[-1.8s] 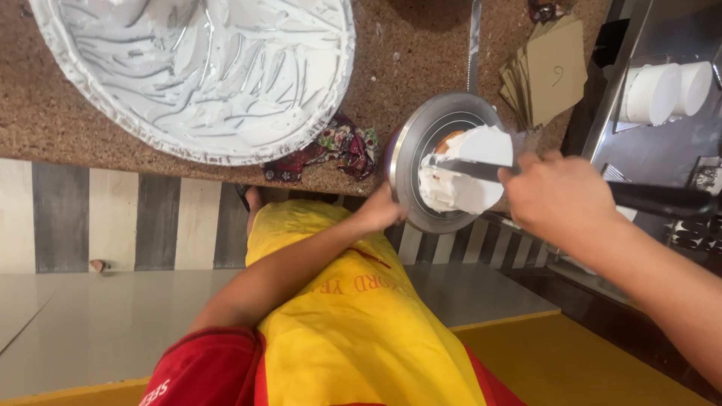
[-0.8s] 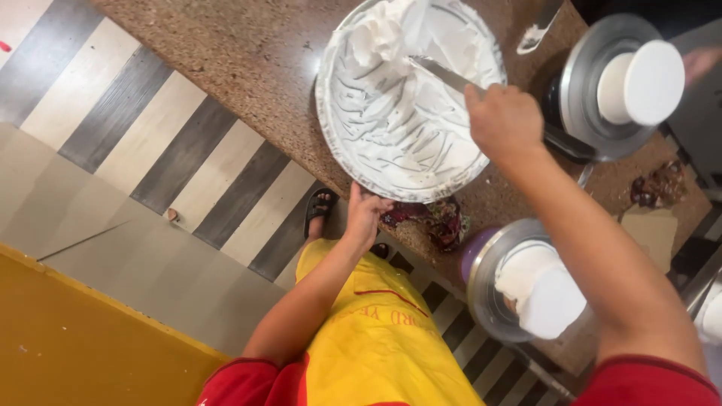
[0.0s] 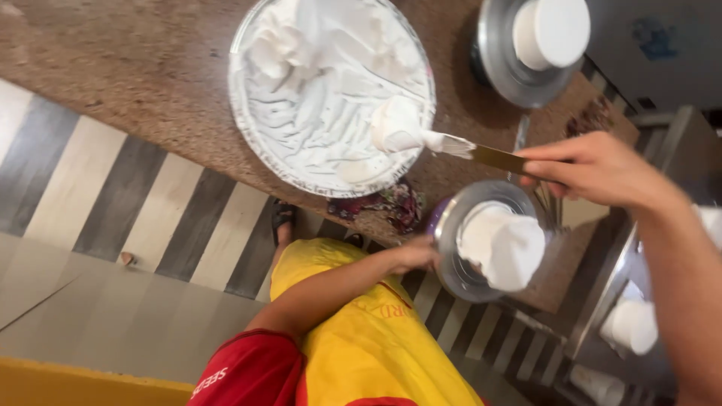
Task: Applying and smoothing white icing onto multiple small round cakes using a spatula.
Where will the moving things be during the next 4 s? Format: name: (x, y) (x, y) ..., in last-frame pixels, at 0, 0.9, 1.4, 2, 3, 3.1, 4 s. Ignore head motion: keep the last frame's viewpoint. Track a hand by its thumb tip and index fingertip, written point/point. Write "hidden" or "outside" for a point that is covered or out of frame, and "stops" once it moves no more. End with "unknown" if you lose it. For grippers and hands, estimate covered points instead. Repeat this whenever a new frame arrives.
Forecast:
black-handled icing spatula: (508, 161) (601, 238) (590, 255) (587, 242) (578, 257) (579, 261) (581, 251)
metal cake turntable: (487, 241) (513, 227) (507, 220) (500, 219) stops
small round white-iced cake: (503, 246) (527, 233) (523, 226) (516, 227) stops
left hand: (441, 263)/(447, 251) (442, 233)/(455, 222) (442, 250)/(450, 241) (443, 258)/(447, 250) (450, 226)/(453, 221) (450, 223)/(454, 218) (444, 215)/(449, 210)
right hand: (534, 169)/(522, 163) (577, 253)/(579, 246) (570, 253)/(566, 246) (567, 255)/(563, 244) (551, 254)/(556, 253) (552, 262)/(550, 253) (554, 254)/(555, 247)

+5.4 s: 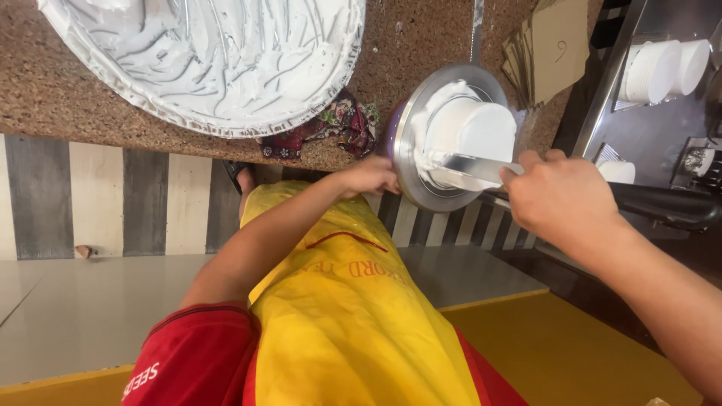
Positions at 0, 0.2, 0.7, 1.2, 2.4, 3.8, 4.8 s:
black-handled icing spatula: (547, 185) (548, 203) (343, 177) (381, 237) (417, 258) (445, 217) (430, 210)
metal cake turntable: (451, 138) (447, 137) (456, 142) (456, 142) (437, 130) (453, 148) (447, 146)
small round white-iced cake: (472, 140) (467, 140) (479, 148) (479, 148) (456, 134) (474, 149) (465, 147)
left hand: (393, 172)/(403, 159) (375, 151)/(382, 137) (271, 153)/(254, 110) (278, 140)/(272, 115) (333, 123)/(349, 114) (368, 165)/(366, 142) (374, 183)/(379, 177)
right hand: (513, 185)/(524, 180) (513, 202)/(519, 194) (355, 206)/(346, 180) (393, 256)/(392, 241) (427, 279)/(415, 259) (439, 243)/(452, 222) (427, 245)/(442, 221)

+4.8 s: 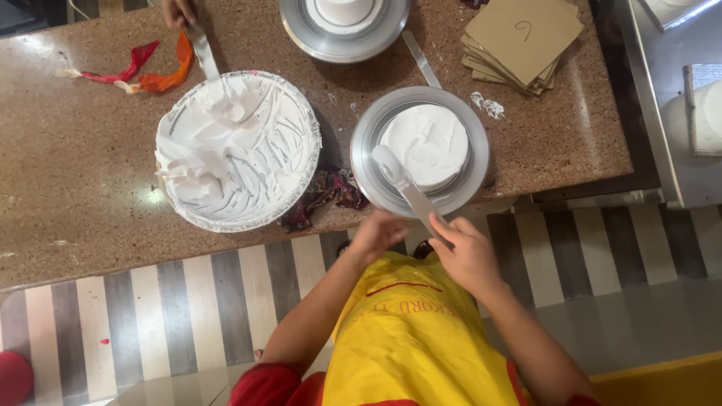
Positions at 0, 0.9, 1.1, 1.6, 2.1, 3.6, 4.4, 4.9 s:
black-handled icing spatula: (422, 206) (459, 202) (452, 198) (448, 195) (449, 198) (372, 229) (455, 211) (454, 209)
metal cake turntable: (419, 152) (419, 154) (418, 151) (416, 150) (421, 155) (445, 153) (426, 157) (426, 157)
small round white-iced cake: (424, 145) (422, 149) (421, 142) (419, 141) (423, 147) (452, 145) (427, 148) (426, 149)
left hand: (388, 208)/(396, 202) (372, 239)/(378, 236) (382, 233)/(391, 231) (393, 252)/(397, 250) (357, 206)/(366, 210) (318, 201)/(311, 182) (337, 205)/(344, 197) (397, 257)/(405, 257)
right hand: (438, 239)/(439, 212) (464, 238)/(467, 218) (458, 235)/(460, 216) (454, 232)/(455, 213) (454, 235)/(455, 216) (393, 252)/(382, 233) (459, 245)/(464, 224) (458, 242)/(462, 221)

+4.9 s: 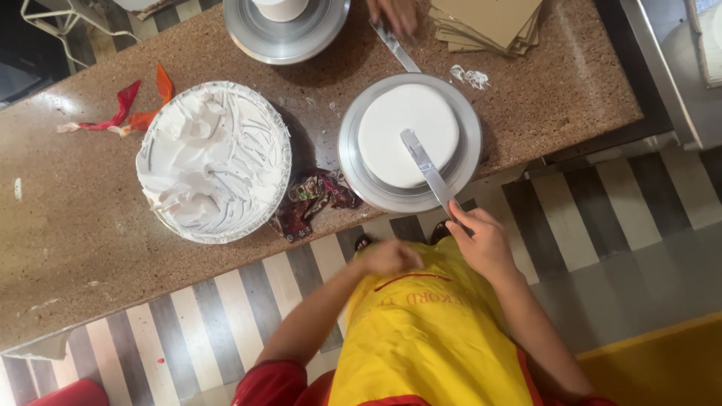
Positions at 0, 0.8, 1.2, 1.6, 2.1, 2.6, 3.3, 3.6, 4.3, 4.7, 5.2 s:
black-handled icing spatula: (441, 192) (444, 191) (439, 188) (419, 221) (306, 202) (398, 217) (444, 190) (448, 185) (342, 219) (330, 208) (590, 202)
metal cake turntable: (410, 143) (414, 144) (410, 142) (408, 141) (419, 138) (411, 141) (414, 138) (417, 140) (412, 140) (412, 140) (425, 145)
small round white-iced cake: (408, 135) (414, 135) (410, 133) (410, 133) (421, 133) (413, 136) (413, 132) (416, 131) (414, 136) (414, 136) (428, 142)
left hand: (402, 247)/(411, 246) (403, 244)/(408, 241) (403, 249)/(412, 250) (402, 236)/(408, 237) (312, 210)/(311, 196) (331, 179)/(341, 173) (352, 206)/(358, 201) (364, 200)/(368, 202) (349, 201)/(338, 179) (287, 218)/(277, 201) (363, 170)/(371, 171)
right hand: (450, 225)/(451, 202) (451, 224)/(453, 201) (447, 221)/(449, 198) (441, 241)/(434, 221) (329, 221)/(316, 203) (413, 251)/(409, 228) (452, 225)/(454, 202) (455, 220)/(457, 197) (361, 242)/(349, 219) (342, 225)/(330, 208) (586, 210)/(609, 186)

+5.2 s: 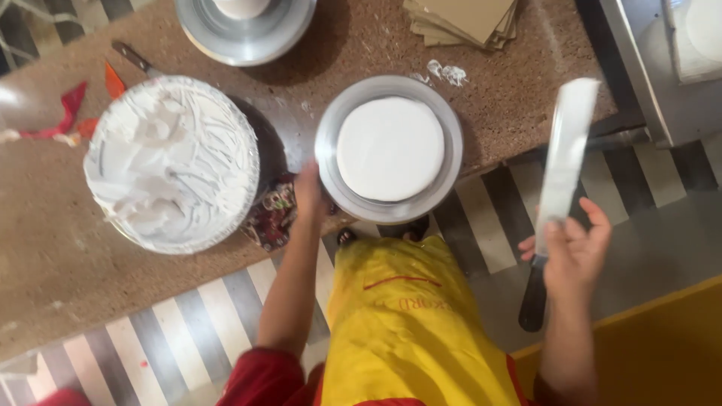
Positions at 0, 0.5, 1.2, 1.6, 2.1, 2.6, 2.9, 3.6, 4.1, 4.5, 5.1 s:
black-handled icing spatula: (553, 214) (591, 198) (521, 170) (521, 172) (586, 163) (462, 174) (292, 189) (528, 176) (611, 207) (514, 195) (503, 188)
metal cake turntable: (388, 150) (418, 121) (435, 114) (435, 117) (430, 104) (374, 134) (401, 121) (384, 137) (388, 133) (413, 122) (412, 119)
small round white-iced cake: (390, 149) (421, 120) (436, 124) (436, 127) (431, 110) (379, 130) (408, 115) (384, 133) (385, 135) (409, 129) (408, 131)
left hand: (328, 171)/(337, 171) (479, 254)/(484, 246) (494, 208)/(491, 154) (496, 208)/(497, 157) (341, 159)/(348, 152) (322, 182)/(331, 173) (277, 207)/(274, 199) (316, 118)/(325, 118) (442, 262)/(447, 260) (480, 224)/(482, 170) (475, 212)/(479, 164)
right hand: (549, 223)/(572, 196) (569, 214)/(577, 170) (504, 176)/(505, 144) (502, 176)/(505, 147) (552, 184)/(556, 150) (476, 203)/(471, 195) (306, 206)/(316, 207) (525, 199)/(528, 194) (600, 224)/(598, 175) (492, 197)/(499, 161) (481, 187)/(485, 153)

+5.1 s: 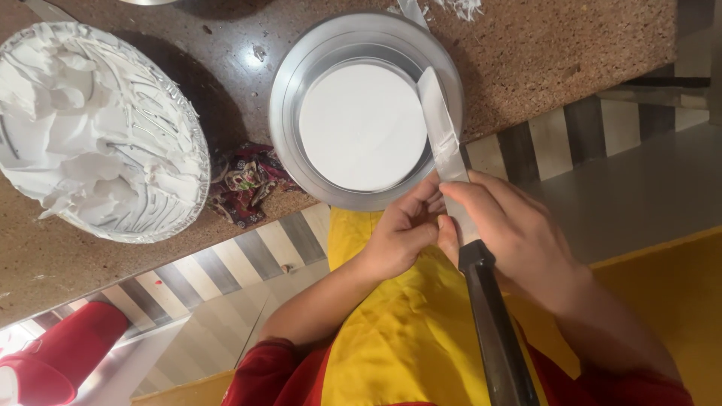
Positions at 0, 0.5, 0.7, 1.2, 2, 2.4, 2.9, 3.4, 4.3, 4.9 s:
black-handled icing spatula: (468, 231) (542, 236) (625, 223) (259, 187) (565, 210) (611, 269) (461, 253) (457, 235) (454, 231) (551, 222)
metal cake turntable: (367, 112) (346, 116) (353, 108) (372, 102) (331, 105) (322, 103) (349, 112) (356, 111) (354, 109) (345, 98)
small round white-iced cake: (362, 127) (343, 126) (354, 113) (381, 97) (329, 101) (314, 110) (337, 129) (345, 133) (345, 133) (338, 110)
left hand: (442, 231)/(454, 168) (317, 185)/(327, 174) (253, 139)/(240, 117) (251, 190)/(248, 174) (254, 97)/(271, 97) (355, 274)/(359, 269) (422, 262)/(440, 185) (425, 251)/(438, 177) (420, 248)/(442, 185) (232, 143)/(246, 127)
right hand: (443, 223)/(450, 182) (499, 241)/(520, 190) (612, 244)/(642, 176) (275, 203)/(287, 203) (549, 257)/(547, 239) (597, 287)/(604, 216) (436, 244)/(446, 204) (431, 232)/(440, 189) (431, 228)/(439, 189) (536, 245)/(540, 196)

